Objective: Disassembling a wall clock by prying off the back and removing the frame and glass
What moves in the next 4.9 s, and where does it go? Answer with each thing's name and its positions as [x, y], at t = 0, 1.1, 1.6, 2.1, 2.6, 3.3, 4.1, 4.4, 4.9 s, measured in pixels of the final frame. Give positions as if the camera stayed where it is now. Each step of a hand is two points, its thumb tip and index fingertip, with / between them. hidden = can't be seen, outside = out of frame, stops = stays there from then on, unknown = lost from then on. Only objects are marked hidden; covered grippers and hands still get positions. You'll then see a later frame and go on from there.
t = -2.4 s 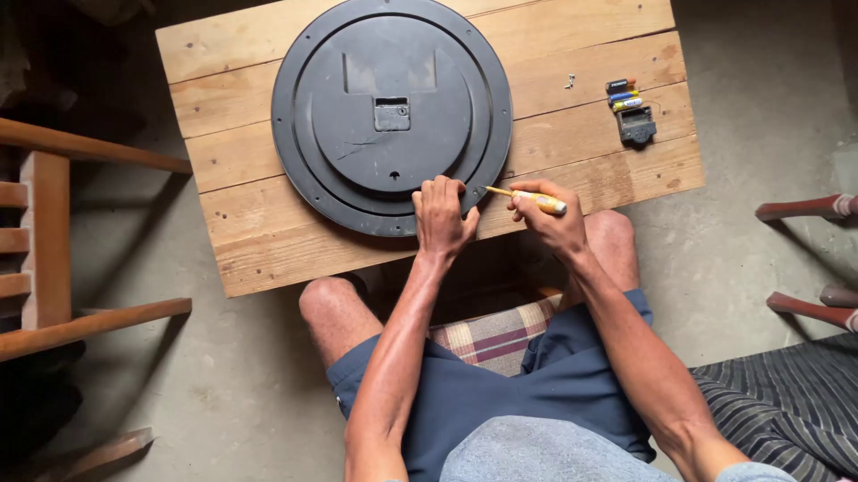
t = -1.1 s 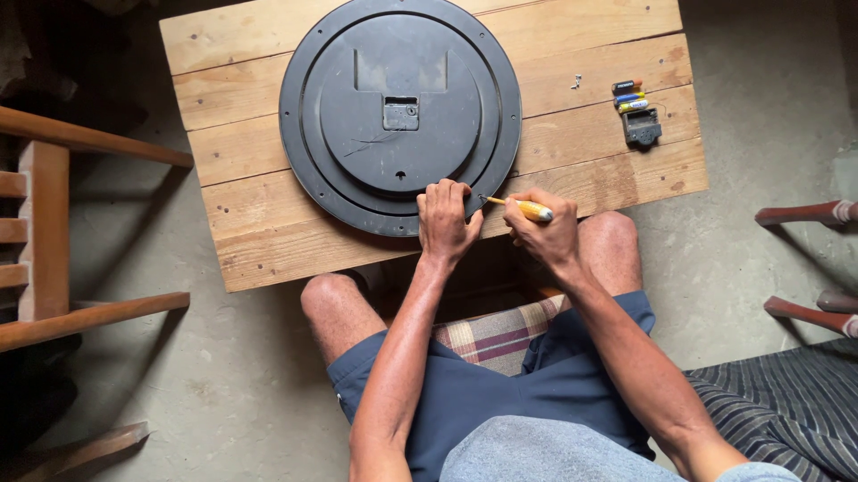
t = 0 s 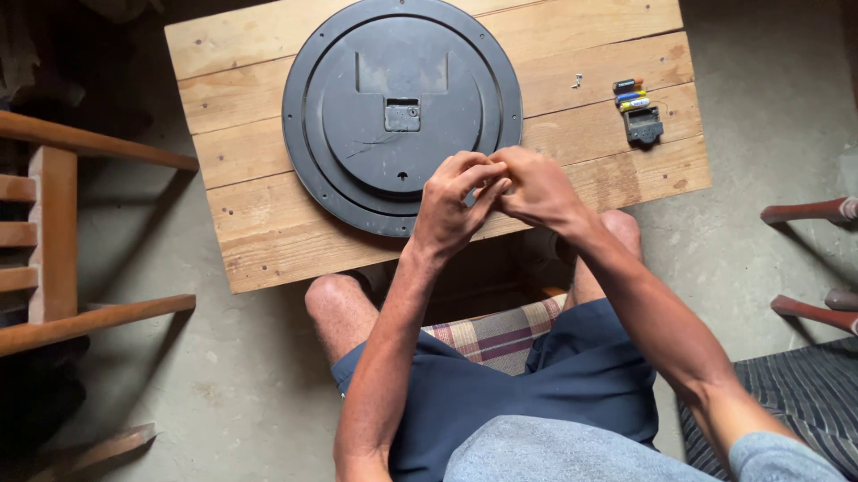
left hand: [502, 179]/[505, 167] [495, 185]/[500, 180] [491, 187]/[500, 182] [497, 189]/[499, 185] [491, 203]/[496, 195] [503, 197]/[507, 175] [508, 191]/[513, 178] [500, 198]/[508, 186] [506, 195]/[505, 188]
right hand: [498, 187]/[490, 169] [492, 178]/[507, 172] [489, 184]/[505, 185] [494, 183]/[501, 174] [497, 204]/[487, 199] [504, 179]/[495, 172] [501, 181]/[511, 174] [504, 188]/[502, 183] [500, 194]/[504, 172]

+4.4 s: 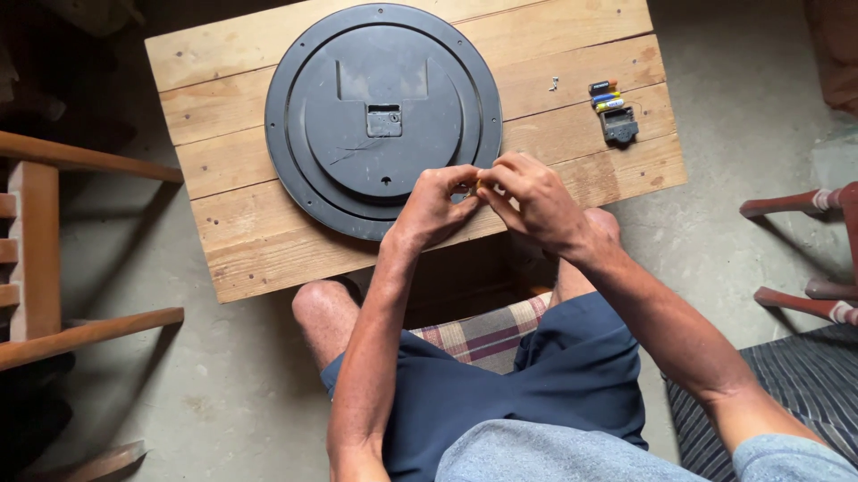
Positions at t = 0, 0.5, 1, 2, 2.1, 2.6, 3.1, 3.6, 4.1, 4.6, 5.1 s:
yellow screwdriver: [477, 183] [479, 187] [479, 186] [479, 183] [477, 182] [478, 183] [478, 182] [479, 177] [437, 161] [411, 173] [412, 173]
left hand: [481, 198]/[488, 187] [487, 196]/[486, 188] [484, 193]/[481, 187] [482, 193]/[485, 171] [481, 194]/[483, 181] [486, 195]/[488, 167] [485, 194]/[491, 161] [485, 194]/[487, 166] [450, 167]/[439, 151] [420, 169]/[406, 162] [420, 169]/[407, 163]
right hand: [484, 189]/[481, 184] [480, 194]/[483, 173] [491, 195]/[468, 182] [485, 184]/[471, 171] [489, 186]/[469, 177] [490, 183]/[475, 175] [486, 186]/[473, 175] [485, 175]/[478, 164] [486, 202]/[479, 190] [467, 200]/[467, 199] [465, 194]/[466, 193]

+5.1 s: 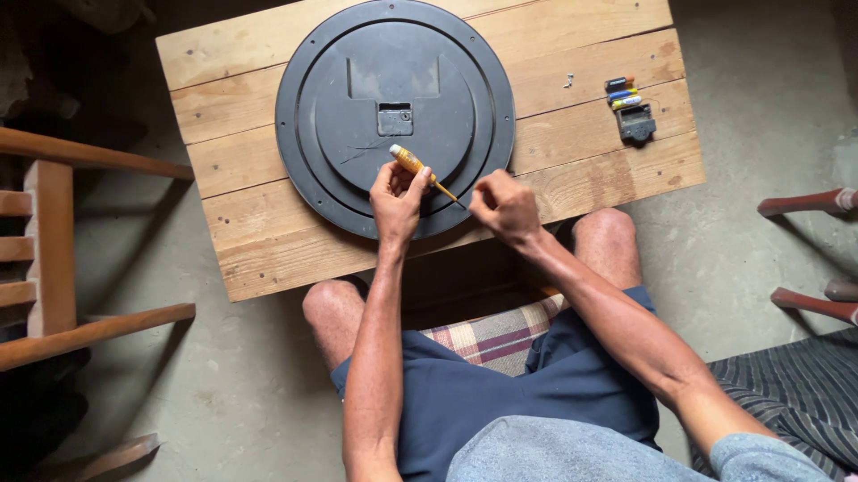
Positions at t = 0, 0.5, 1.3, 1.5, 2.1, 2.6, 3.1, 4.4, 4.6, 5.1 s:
yellow screwdriver: [422, 171] [422, 170] [423, 170] [453, 171] [528, 94] [521, 162] [511, 184] [525, 201] [522, 209] [502, 192]
left hand: [430, 168]/[417, 162] [428, 170]/[418, 165] [436, 168]/[421, 164] [470, 174]/[455, 170] [433, 197]/[426, 170] [386, 204]/[395, 175] [431, 182]/[385, 150] [452, 192]/[410, 158] stops
right hand: [475, 193]/[477, 192] [584, 84]/[585, 82] [507, 144]/[499, 126] [463, 195]/[449, 166] [506, 103]/[513, 106] [501, 171]/[509, 179] [492, 193]/[496, 201] [511, 201]/[516, 191] [506, 210]/[508, 201] [484, 201]/[488, 191]

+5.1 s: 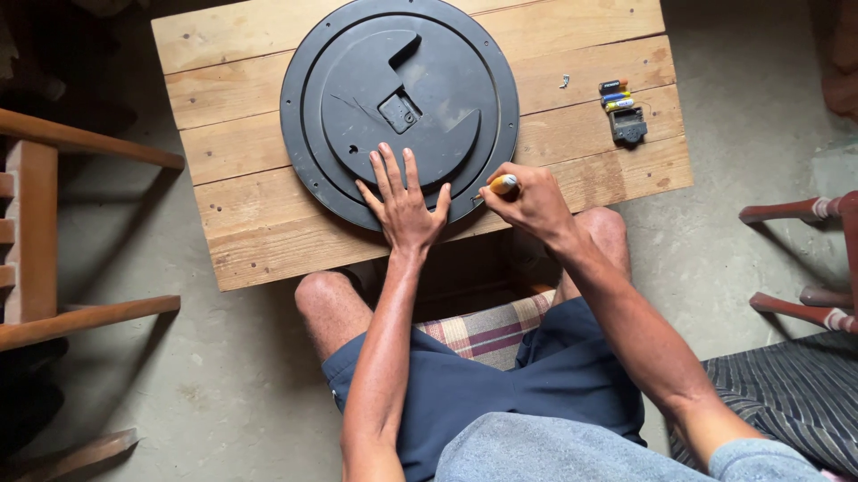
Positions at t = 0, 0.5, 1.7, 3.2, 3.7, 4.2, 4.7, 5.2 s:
yellow screwdriver: [499, 186] [479, 186] [489, 179] [480, 189] [487, 183] stops
left hand: [447, 187]/[409, 150] [457, 187]/[483, 172] [479, 198]/[484, 188] [478, 201]/[478, 193] [489, 189]/[476, 143] [493, 190]/[486, 132] [491, 189]/[488, 137] [488, 193]/[489, 180]
right hand: [481, 194]/[485, 184] [471, 197]/[473, 187] [484, 184]/[483, 171] [483, 199]/[478, 190] [474, 177]/[467, 169] [490, 181]/[481, 147] [484, 172]/[492, 171] [495, 177]/[491, 169]

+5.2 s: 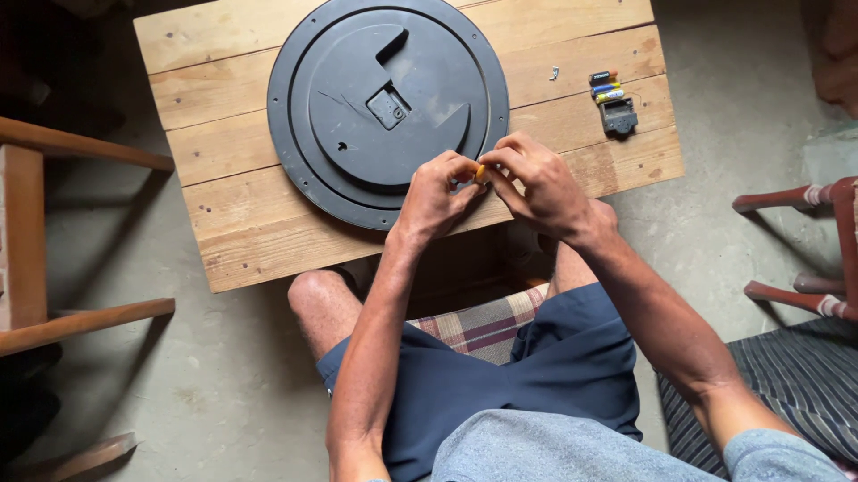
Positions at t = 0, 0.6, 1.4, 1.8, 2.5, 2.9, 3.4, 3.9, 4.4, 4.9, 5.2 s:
yellow screwdriver: [481, 174] [485, 173] [478, 174] [480, 172] [483, 168] [486, 172] [491, 178] [514, 187] [513, 201] [506, 199] [495, 191]
left hand: [480, 188]/[481, 175] [482, 189]/[488, 169] [481, 188]/[479, 167] [484, 175]/[479, 175] [484, 183]/[481, 167] [476, 185]/[482, 171] [460, 196]/[463, 181] [450, 201]/[451, 195] [452, 202]/[451, 196] [451, 201]/[453, 191] [513, 195]/[517, 176]
right hand: [486, 171]/[482, 164] [496, 175]/[487, 164] [488, 174]/[480, 162] [481, 171]/[480, 162] [477, 170]/[484, 157] [480, 177]/[472, 168] [505, 179]/[500, 158] [499, 193]/[497, 177] [501, 209]/[491, 193] [494, 211]/[484, 197] [492, 207]/[488, 197]

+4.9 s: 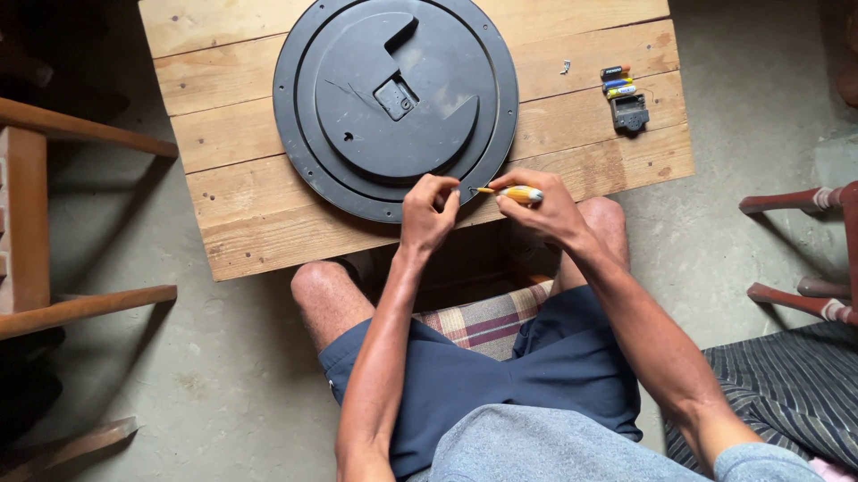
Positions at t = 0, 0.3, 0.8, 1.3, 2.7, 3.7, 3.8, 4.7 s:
yellow screwdriver: [512, 193] [502, 185] [498, 176] [494, 165] [482, 168] [456, 166] [441, 162] [412, 172]
left hand: [457, 194]/[458, 184] [520, 189]/[525, 170] [511, 170]/[497, 172] [472, 171]/[475, 160] [491, 174]/[482, 172] [475, 175]/[467, 164] [462, 167]/[449, 159] [426, 167]/[413, 169]
right hand: [500, 205]/[490, 190] [498, 201]/[494, 191] [504, 187]/[505, 161] [499, 174]/[487, 148] [481, 177]/[478, 144] [493, 168]/[485, 136] [495, 171]/[486, 145] [547, 109]/[546, 111]

